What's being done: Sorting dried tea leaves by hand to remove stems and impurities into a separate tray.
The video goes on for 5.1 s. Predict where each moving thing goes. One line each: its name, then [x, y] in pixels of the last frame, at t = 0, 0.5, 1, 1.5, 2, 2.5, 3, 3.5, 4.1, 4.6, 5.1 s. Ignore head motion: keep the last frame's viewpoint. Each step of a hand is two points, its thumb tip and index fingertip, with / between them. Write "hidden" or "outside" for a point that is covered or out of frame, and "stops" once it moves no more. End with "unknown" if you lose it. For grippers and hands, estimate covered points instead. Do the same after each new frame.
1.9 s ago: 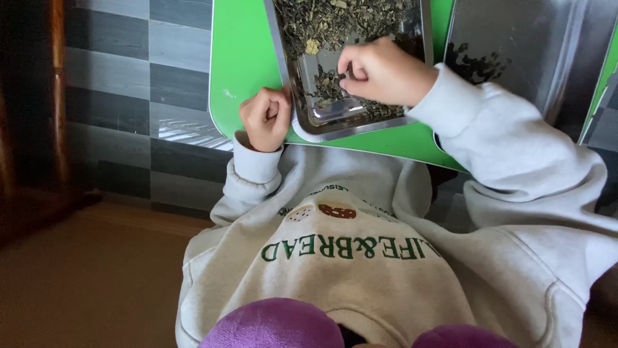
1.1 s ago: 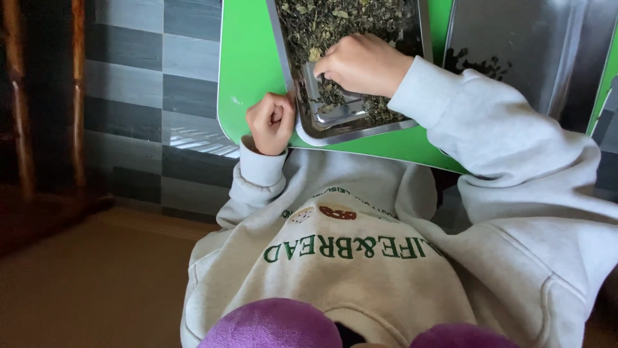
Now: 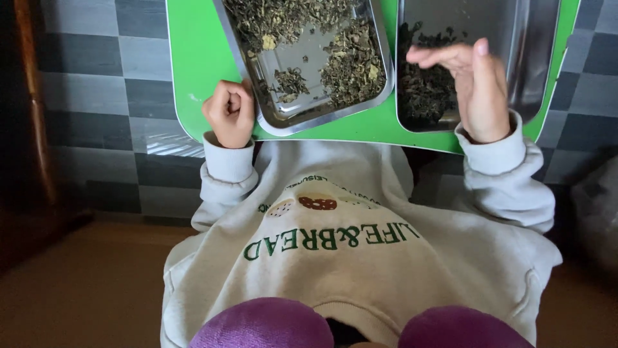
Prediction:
small dark leaf fragments: hidden hidden hidden hidden hidden hidden [353, 87] [335, 88] [375, 89] [367, 90] [360, 92]
left hand: [240, 85]/[242, 105] [240, 83]/[241, 103] [249, 83]/[247, 105] [249, 83]/[246, 105] [251, 84]/[247, 106] [282, 93]/[282, 90] [286, 88]/[283, 90] [323, 94]/[311, 78] [268, 88]/[276, 81] [279, 64]/[277, 64] [292, 90]/[292, 79]
right hand: [485, 44]/[424, 63] [306, 97]/[300, 92] [304, 83]/[306, 73] [293, 101]/[295, 87] [293, 95]/[302, 93] [314, 76]/[317, 74] [354, 50]/[347, 59] [338, 49]/[324, 51] [392, 47]/[378, 57] [381, 48]/[366, 60] [371, 50]/[358, 64]

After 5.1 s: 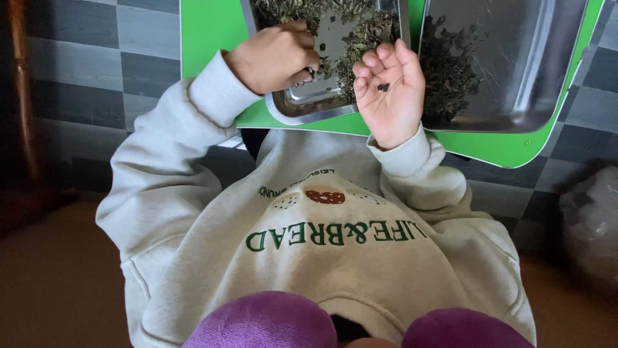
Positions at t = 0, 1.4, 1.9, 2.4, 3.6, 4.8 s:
small dark leaf fragments: [383, 87] [350, 98] [480, 97] hidden hidden hidden
left hand: [307, 79]/[308, 68] [336, 91]/[332, 79] [306, 57]/[319, 57] [310, 51]/[309, 54] [290, 41]/[296, 35] [285, 79]/[286, 65]
right hand: [399, 44]/[384, 57] [356, 59]/[337, 66] [537, 82]/[503, 59] [502, 93]/[480, 72] [472, 83]/[455, 72] [462, 98]/[447, 95]

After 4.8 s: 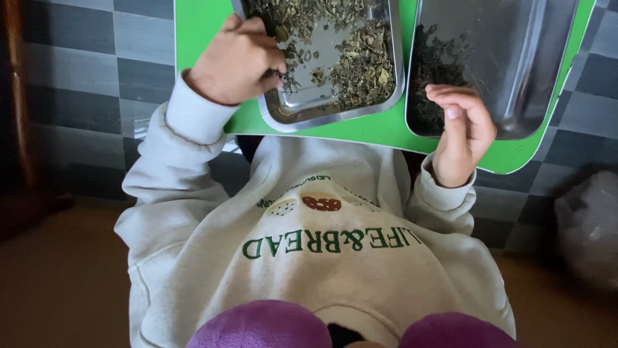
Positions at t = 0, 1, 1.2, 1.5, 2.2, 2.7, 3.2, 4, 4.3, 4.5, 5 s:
small clump of dried tea leaves: [293, 70] [293, 70] [293, 70] [293, 70] [305, 73] [312, 75] hidden hidden hidden hidden hidden
left hand: [279, 85]/[280, 71] [294, 79]/[302, 66] [308, 73]/[309, 70] [293, 73]/[293, 63] [249, 68]/[253, 65] [258, 69]/[261, 67] [254, 69]/[259, 66] [272, 83]/[264, 66] stops
right hand: [453, 104]/[438, 102] [443, 105]/[429, 102] [441, 108]/[427, 105] [439, 108]/[425, 105] [270, 134]/[280, 48] [275, 156]/[283, 78] [289, 140]/[318, 66] [277, 141]/[285, 72] [298, 126]/[332, 59] [292, 152]/[306, 89] [291, 156]/[299, 101]

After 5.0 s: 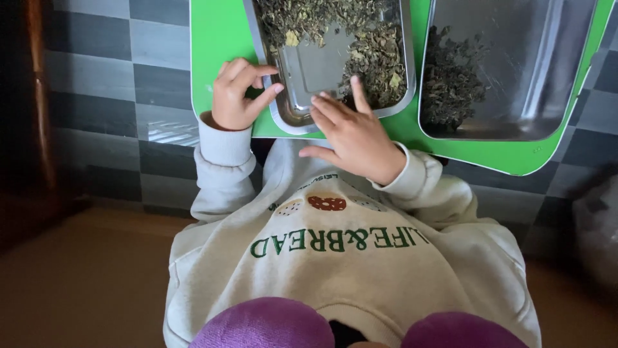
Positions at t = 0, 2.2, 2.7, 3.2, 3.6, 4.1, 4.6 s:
right hand: [300, 158]/[307, 104] [337, 135]/[340, 104] [380, 88]/[368, 75] [366, 90]/[375, 84] [399, 129]/[407, 137] [458, 116]/[467, 116] [468, 100]/[467, 98]

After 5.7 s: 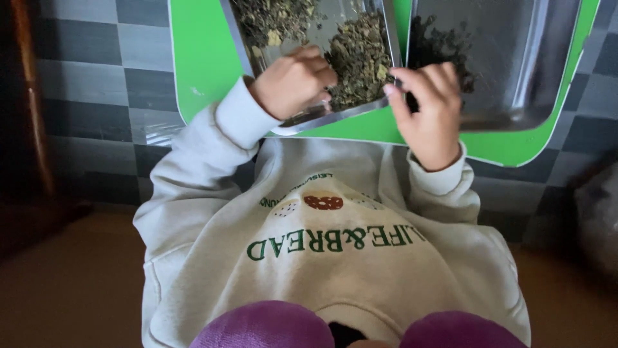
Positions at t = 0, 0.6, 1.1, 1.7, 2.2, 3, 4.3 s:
left hand: [330, 102]/[326, 88] [313, 55]/[313, 44] [326, 60]/[324, 52] [342, 82]/[336, 77] [350, 102]/[349, 96] [326, 54]/[324, 55] [352, 103]/[352, 95]
right hand: [390, 84]/[395, 73] [435, 92]/[433, 85] [439, 92]/[437, 87] [435, 113]/[427, 97] [390, 92]/[356, 85] [516, 102]/[495, 62] [445, 117]/[425, 101]

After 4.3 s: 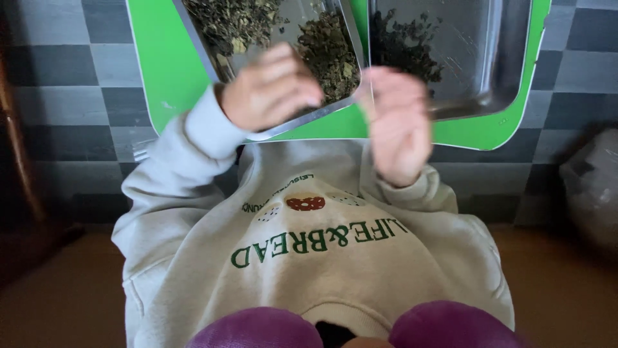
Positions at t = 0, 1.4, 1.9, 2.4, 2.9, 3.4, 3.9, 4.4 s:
left hand: [316, 105]/[316, 96] [301, 56]/[300, 56] [291, 55]/[305, 52] [297, 56]/[299, 55] [304, 60]/[301, 58] [321, 160]/[313, 144] [268, 76]/[262, 60] [278, 53]/[283, 53]
right hand: [407, 110]/[385, 97] [436, 95]/[414, 73] [432, 95]/[408, 79] [429, 94]/[406, 80] [428, 94]/[405, 83] [330, 112]/[298, 116] [488, 83]/[422, 36] [508, 92]/[449, 46]

